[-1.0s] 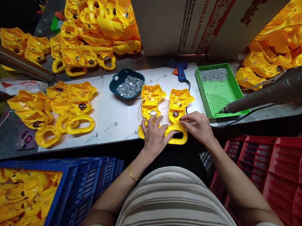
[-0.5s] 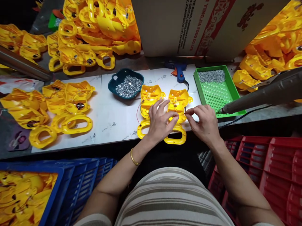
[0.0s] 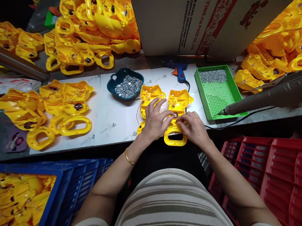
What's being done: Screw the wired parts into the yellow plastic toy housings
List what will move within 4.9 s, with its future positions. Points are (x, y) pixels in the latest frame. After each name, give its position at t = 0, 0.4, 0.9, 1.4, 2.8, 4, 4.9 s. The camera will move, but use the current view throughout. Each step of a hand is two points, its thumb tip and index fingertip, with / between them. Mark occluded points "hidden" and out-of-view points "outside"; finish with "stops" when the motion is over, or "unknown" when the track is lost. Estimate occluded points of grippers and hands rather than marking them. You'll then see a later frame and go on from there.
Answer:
yellow plastic toy housing with loop handle: (148, 111) (148, 111) (148, 111) (148, 111) (149, 118) stops
left hand: (171, 116)/(173, 115) (171, 130)/(171, 118) (170, 130)/(173, 119) (143, 128)/(132, 115) (144, 122)/(149, 118) (147, 123)/(139, 107) (147, 121)/(139, 106)
right hand: (179, 122)/(177, 122) (177, 122)/(176, 124) (177, 131)/(173, 123) (177, 124)/(170, 119) (151, 123)/(151, 122) (150, 117)/(153, 116) (151, 119)/(152, 117)

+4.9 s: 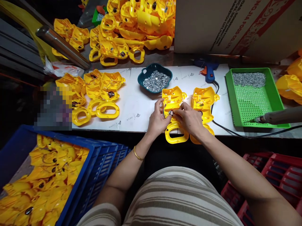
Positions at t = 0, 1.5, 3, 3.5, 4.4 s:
left hand: (170, 116)/(164, 100) (171, 120)/(167, 122) (168, 129)/(166, 128) (168, 131)/(165, 131) (169, 112)/(168, 116)
right hand: (174, 114)/(173, 113) (173, 126)/(170, 124) (175, 120)/(175, 121) (182, 131)/(173, 126) (166, 107)/(167, 112)

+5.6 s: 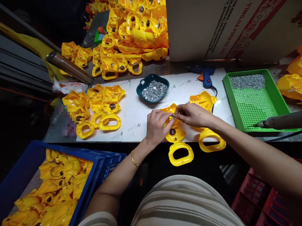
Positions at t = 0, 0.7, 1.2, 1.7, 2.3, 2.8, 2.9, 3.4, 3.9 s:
gray electric screwdriver: (285, 122) (285, 122) (285, 122) (285, 122) (285, 122) (285, 122) (285, 122) outside outside
right hand: (177, 116)/(178, 118) (180, 118)/(178, 116) (176, 117)/(174, 115) (176, 117)/(174, 116) (177, 117)/(173, 116) outside outside outside outside

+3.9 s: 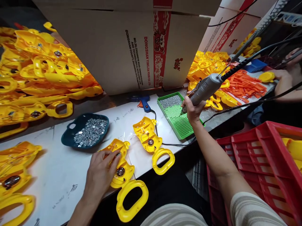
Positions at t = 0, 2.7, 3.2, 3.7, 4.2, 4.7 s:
gray electric screwdriver: (202, 92) (124, 124) (144, 119) (191, 112) (202, 111) (196, 116)
left hand: (120, 155)/(119, 151) (122, 155)/(122, 156) (117, 158)/(120, 154) (154, 139)/(155, 130) (146, 138)/(153, 132) (144, 136)/(145, 133)
right hand: (185, 97)/(187, 96) (100, 148)/(109, 144) (110, 155)/(116, 146) (170, 123)/(170, 116) (181, 120)/(181, 114) (178, 123)/(179, 116)

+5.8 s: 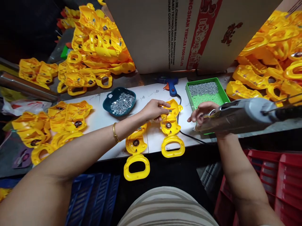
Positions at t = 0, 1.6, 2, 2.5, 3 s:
gray electric screwdriver: hidden hidden (271, 114) outside (280, 83)
left hand: (169, 112)/(170, 108) (175, 114)/(173, 114) (174, 113)/(174, 114) (176, 112)/(173, 115) (176, 112)/(174, 115)

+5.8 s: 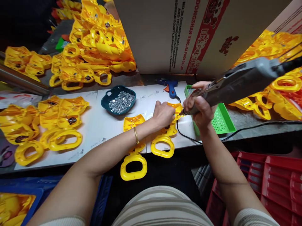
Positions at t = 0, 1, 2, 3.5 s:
yellow plastic toy housing with loop handle: (135, 146) (152, 134) stops
gray electric screwdriver: (231, 87) (252, 134) (252, 147) (216, 153)
left hand: (174, 115)/(171, 116) (164, 130)/(163, 111) (122, 100)/(123, 98) (167, 153)/(171, 148)
right hand: (195, 99)/(195, 88) (222, 140)/(221, 124) (211, 154)/(210, 139) (199, 157)/(195, 143)

